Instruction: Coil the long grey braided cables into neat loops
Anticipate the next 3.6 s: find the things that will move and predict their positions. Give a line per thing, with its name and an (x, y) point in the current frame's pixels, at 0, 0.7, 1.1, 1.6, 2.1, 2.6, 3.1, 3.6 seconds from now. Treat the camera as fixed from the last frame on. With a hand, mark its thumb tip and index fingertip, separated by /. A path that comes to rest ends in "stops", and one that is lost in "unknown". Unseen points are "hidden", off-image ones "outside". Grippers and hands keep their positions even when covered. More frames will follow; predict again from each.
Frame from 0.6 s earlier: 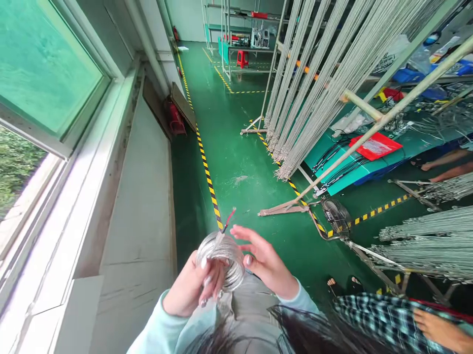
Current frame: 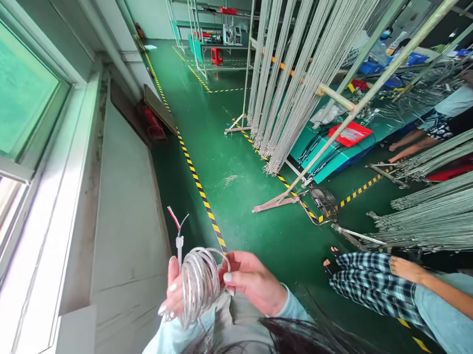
coiled grey braided cable: (200, 282) (210, 237) (206, 231) (225, 245) (237, 268) (237, 331) outside outside
left hand: (177, 259)/(172, 295) (200, 228)/(204, 248) (193, 218)/(197, 238) (218, 230)/(216, 249) (234, 262)/(224, 272) (234, 344)/(222, 341) outside outside
right hand: (223, 280)/(223, 271) (212, 273)/(212, 275) (212, 275)/(210, 282) (221, 297)/(216, 297) (223, 331)/(220, 320) outside outside outside

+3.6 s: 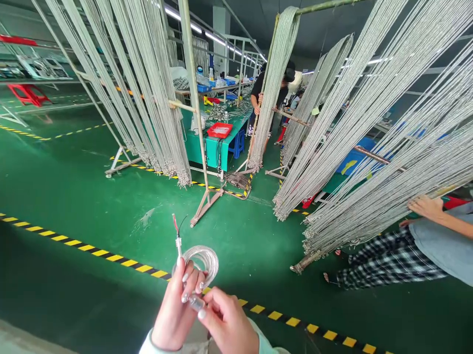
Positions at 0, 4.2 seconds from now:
right hand: (197, 311)/(202, 316) (237, 153)/(237, 156)

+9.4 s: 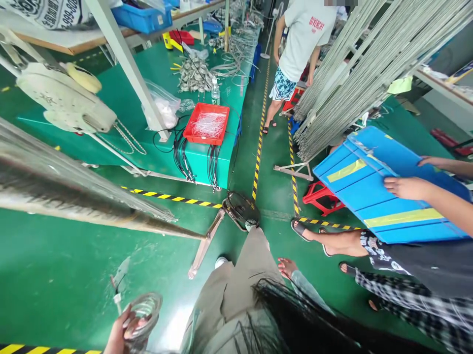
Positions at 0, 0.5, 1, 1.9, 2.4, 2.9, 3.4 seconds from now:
coiled grey braided cable: (142, 317) (179, 288) (212, 263) (233, 302) (257, 311) (282, 350) (236, 311)

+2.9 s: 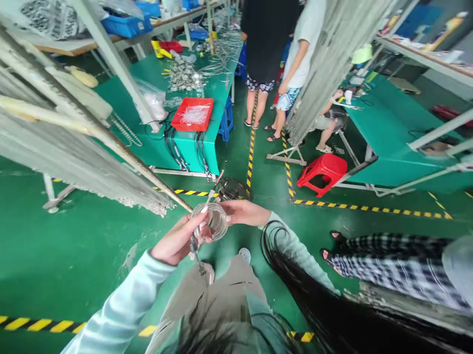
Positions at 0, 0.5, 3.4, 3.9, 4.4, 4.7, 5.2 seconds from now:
coiled grey braided cable: (209, 222) (179, 204) (277, 135) (268, 139) (229, 144) (221, 138) (229, 137)
left hand: (208, 211)/(198, 233) (180, 200)/(167, 209) (273, 140)/(276, 132) (264, 145)/(268, 138) (230, 136)/(238, 147) (231, 141)/(229, 144) (234, 129)/(235, 138)
right hand: (226, 219)/(216, 206) (334, 234)/(323, 220) unknown

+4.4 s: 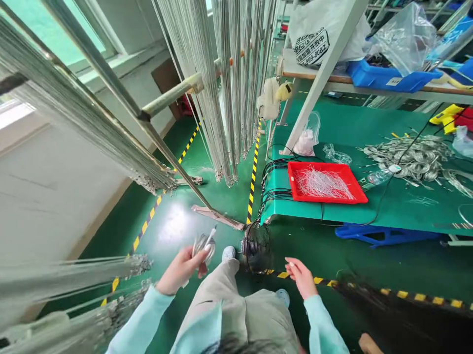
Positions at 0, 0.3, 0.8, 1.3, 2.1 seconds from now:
coiled grey braided cable: (202, 249) (204, 235) (219, 248) (227, 245) (232, 239)
left hand: (214, 250)/(206, 266) (210, 252)/(195, 249) (220, 261)/(209, 261) (237, 234)/(219, 242) (224, 242)/(240, 236)
right hand: (280, 257)/(272, 256) (214, 252)/(203, 229) (218, 254)/(221, 245) (237, 243)/(232, 241) (229, 242)/(234, 235)

